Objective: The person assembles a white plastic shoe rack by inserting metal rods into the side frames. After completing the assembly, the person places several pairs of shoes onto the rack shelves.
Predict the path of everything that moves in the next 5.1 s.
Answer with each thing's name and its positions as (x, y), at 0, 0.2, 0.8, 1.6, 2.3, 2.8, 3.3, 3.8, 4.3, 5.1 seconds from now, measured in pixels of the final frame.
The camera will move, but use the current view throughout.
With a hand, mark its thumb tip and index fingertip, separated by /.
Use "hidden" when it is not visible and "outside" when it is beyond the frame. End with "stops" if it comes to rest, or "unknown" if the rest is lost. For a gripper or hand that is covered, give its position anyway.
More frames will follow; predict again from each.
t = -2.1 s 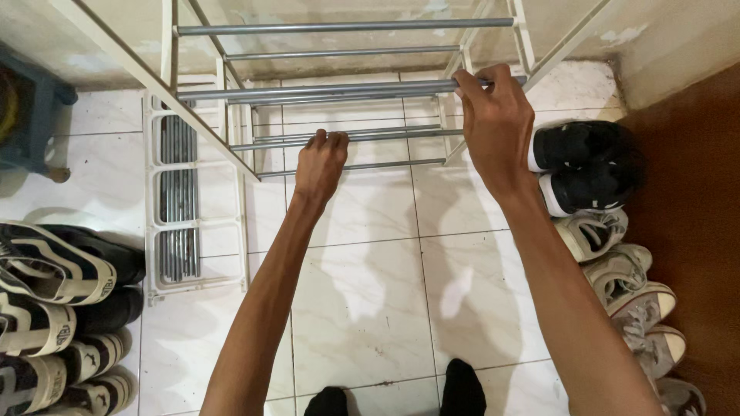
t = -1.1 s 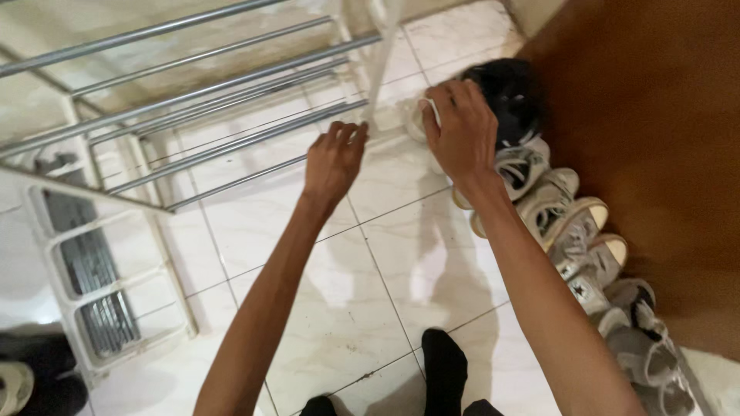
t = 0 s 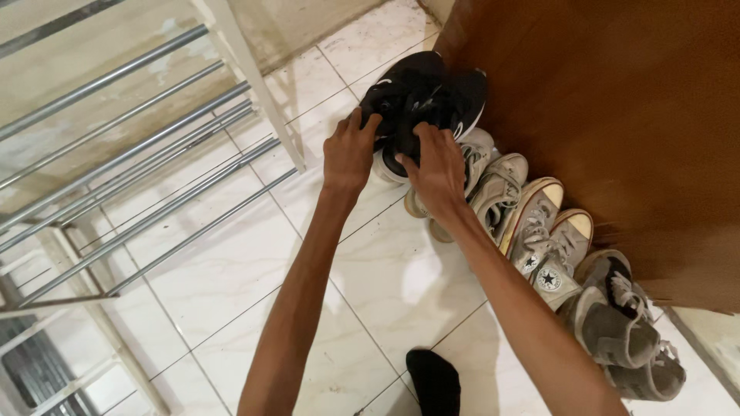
black sneaker with white sole: (395, 90) (373, 104) (266, 193) (85, 295) (34, 255) (49, 249) (44, 242) (50, 253) stops
black sneaker with white sole: (445, 113) (425, 119) (328, 210) (132, 263) (98, 224) (104, 210) (107, 205) (107, 211) stops
beige low-top sneaker: (474, 156) (474, 156) (474, 156) (474, 156) (474, 156) (474, 156) (474, 156) (474, 156) (474, 156) (425, 160)
beige low-top sneaker: (498, 193) (498, 193) (498, 193) (498, 193) (498, 193) (498, 193) (498, 193) (498, 193) (498, 193) (464, 185)
left hand: (366, 137)/(375, 115) (349, 150)/(356, 127) (247, 252)/(244, 229) (110, 343)/(86, 338) (74, 299)/(48, 299) (80, 288)/(50, 285) (71, 287)/(36, 276) (169, 244)/(155, 230) (363, 207)/(363, 178) (401, 210)/(408, 185)
right hand: (399, 159)/(415, 135) (379, 175)/(392, 150) (277, 283)/(283, 251) (150, 343)/(123, 324) (120, 287)/(102, 274) (121, 263)/(100, 259) (119, 272)/(87, 242) (204, 221)/(206, 213) (392, 197)/(401, 180) (425, 232)/(445, 221)

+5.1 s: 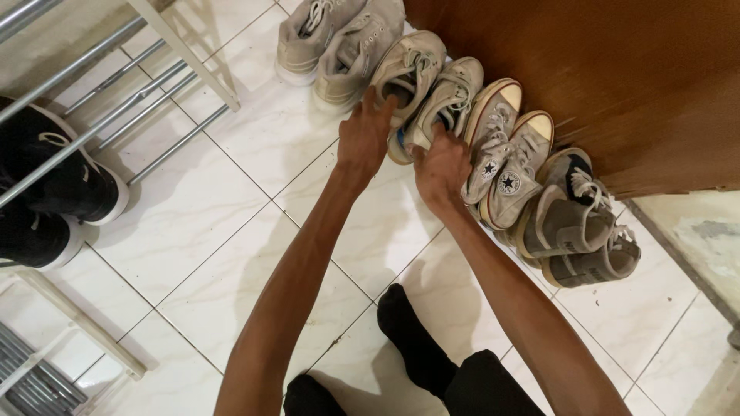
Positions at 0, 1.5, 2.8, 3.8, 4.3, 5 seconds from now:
beige low-top sneaker: (405, 79) (178, 173) (113, 118) (121, 114) (123, 130) (123, 130)
beige low-top sneaker: (447, 102) (245, 162) (171, 81) (184, 81) (172, 96) (172, 96)
left hand: (383, 129)/(390, 98) (192, 255)/(169, 240) (141, 161)/(121, 159) (153, 157)/(145, 144) (267, 130)/(266, 121) (465, 183)/(488, 146)
right hand: (411, 148)/(431, 134) (220, 269)/(216, 250) (176, 146)/(153, 129) (183, 134)/(177, 121) (289, 128)/(301, 127) (498, 169)/(525, 151)

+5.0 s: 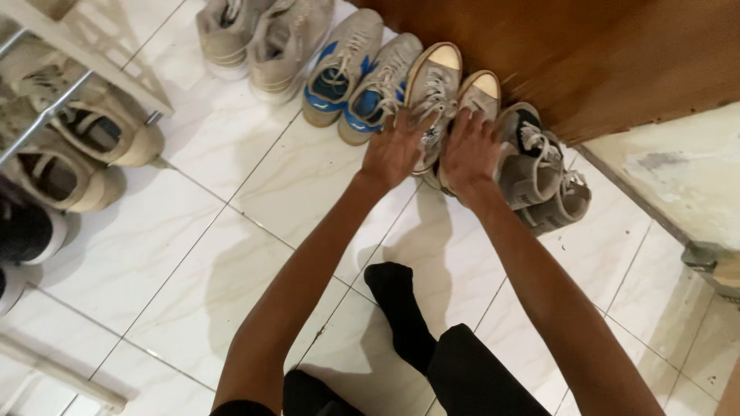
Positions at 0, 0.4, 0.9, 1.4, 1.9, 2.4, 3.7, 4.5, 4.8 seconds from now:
grey Converse high-top: (430, 102) (429, 95) (428, 96) (425, 95) (401, 96) (276, 59) outside outside outside
grey Converse high-top: (474, 116) (472, 112) (473, 113) (466, 119) (451, 104) (340, 70) (37, 208) outside outside
left hand: (416, 154)/(430, 112) (409, 162)/(423, 114) (418, 151)/(428, 122) (406, 152)/(415, 130) (382, 150)/(393, 123) (285, 133)/(286, 94) (19, 328)/outside outside outside
right hand: (446, 134)/(467, 110) (432, 183)/(455, 118) (431, 175)/(440, 120) (446, 172)/(457, 147) (437, 139)/(444, 121) (347, 126)/(345, 113) (112, 292)/(59, 294) outside outside

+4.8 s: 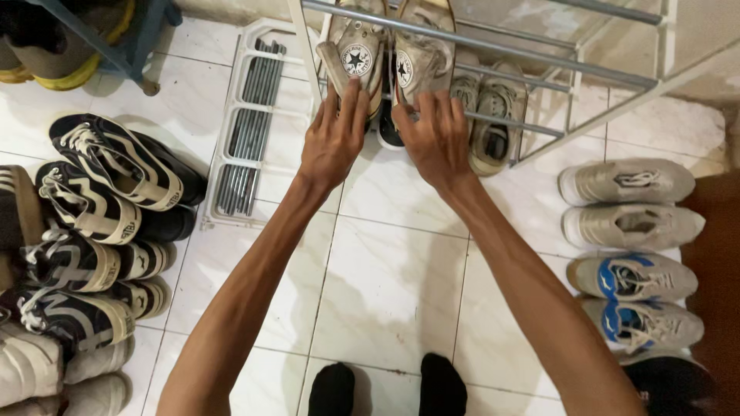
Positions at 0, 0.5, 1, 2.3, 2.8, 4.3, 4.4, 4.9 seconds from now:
grey Converse high-top: (355, 55) (357, 41) (363, 45) (452, 69) stops
grey Converse high-top: (422, 55) (411, 52) (412, 64) stops
light grey running shoe: (626, 183) (626, 183) (626, 183) (626, 183) (626, 183) (610, 165) (602, 166) (551, 175)
light grey running shoe: (632, 226) (632, 226) (632, 226) (632, 226) (632, 226) (634, 206) (624, 206) (590, 209)
left hand: (351, 121)/(360, 86) (353, 116)/(360, 87) (357, 113)/(362, 86) (534, 177)/(554, 157) (576, 199)/(609, 172) (574, 219)/(599, 198) (570, 225)/(595, 204) (540, 249)/(556, 221)
right hand: (406, 109)/(406, 111) (392, 109)/(391, 106) (380, 128)/(420, 80) (568, 195)/(573, 200) (616, 222)/(650, 212) (588, 247)/(610, 238) (586, 256)/(609, 249) (570, 279)/(595, 270)

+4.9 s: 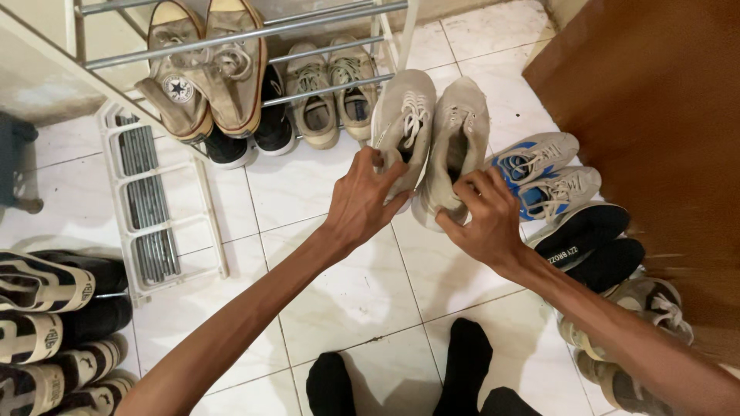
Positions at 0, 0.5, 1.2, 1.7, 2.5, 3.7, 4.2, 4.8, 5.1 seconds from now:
light grey running shoe: (402, 129) (338, 127) (307, 108) (307, 86) (326, 72) stops
light grey running shoe: (454, 144) (401, 134) (363, 104) (361, 83) (376, 62) stops
grey and blue sneaker: (533, 159) (533, 159) (533, 159) (533, 159) (533, 159) (547, 162) (532, 140) (498, 97) (477, 104)
grey and blue sneaker: (557, 193) (557, 193) (557, 193) (557, 193) (557, 193) (574, 193) (562, 170) (549, 123) (533, 131)
left hand: (409, 195)/(406, 166) (361, 201)/(346, 171) (331, 128)/(310, 106) (331, 111)/(314, 88) (361, 104)/(354, 78) (497, 194)/(508, 175) (491, 179)/(503, 160) (478, 167)/(485, 133) (462, 179)/(469, 136)
right hand: (443, 210)/(455, 193) (406, 209)/(414, 192) (368, 137)/(364, 115) (363, 109)/(360, 80) (427, 122)/(435, 105) (515, 208)/(528, 203) (509, 200)/(523, 187) (502, 183)/(525, 153) (496, 193)/(516, 162)

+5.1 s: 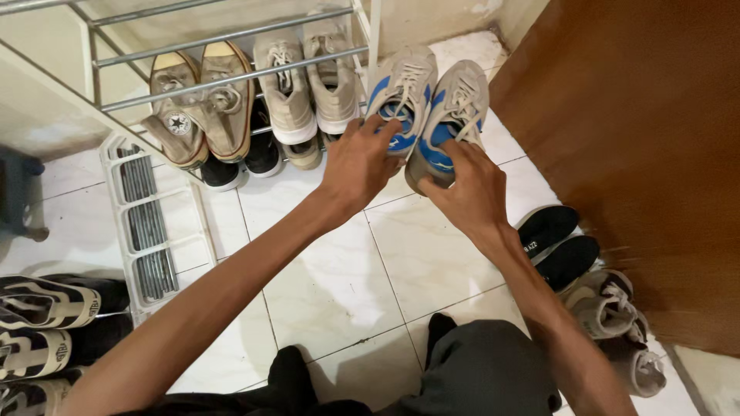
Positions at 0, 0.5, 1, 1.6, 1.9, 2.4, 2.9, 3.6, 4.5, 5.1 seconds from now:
grey and blue sneaker: (399, 99) (317, 109) (160, 122) (6, 98) (16, 64) (37, 43) (51, 32) (76, 53) hidden hidden
grey and blue sneaker: (451, 120) (381, 129) (239, 135) (89, 93) (87, 60) (97, 36) (119, 30) (141, 28) hidden hidden
left hand: (398, 166)/(399, 128) (337, 180)/(330, 137) (228, 192)/(207, 151) (120, 148)/(77, 110) (125, 115)/(81, 80) (132, 95)/(93, 57) (135, 81)/(86, 34) (364, 82)/(366, 52) (542, 241)/(555, 232) (625, 339)/(622, 312)
right hand: (427, 176)/(441, 148) (376, 185)/(387, 150) (279, 192)/(276, 146) (160, 145)/(139, 103) (151, 104)/(125, 64) (154, 85)/(128, 40) (159, 77)/(134, 14) (405, 104)/(412, 75) (568, 259)/(585, 249) (650, 338)/(673, 337)

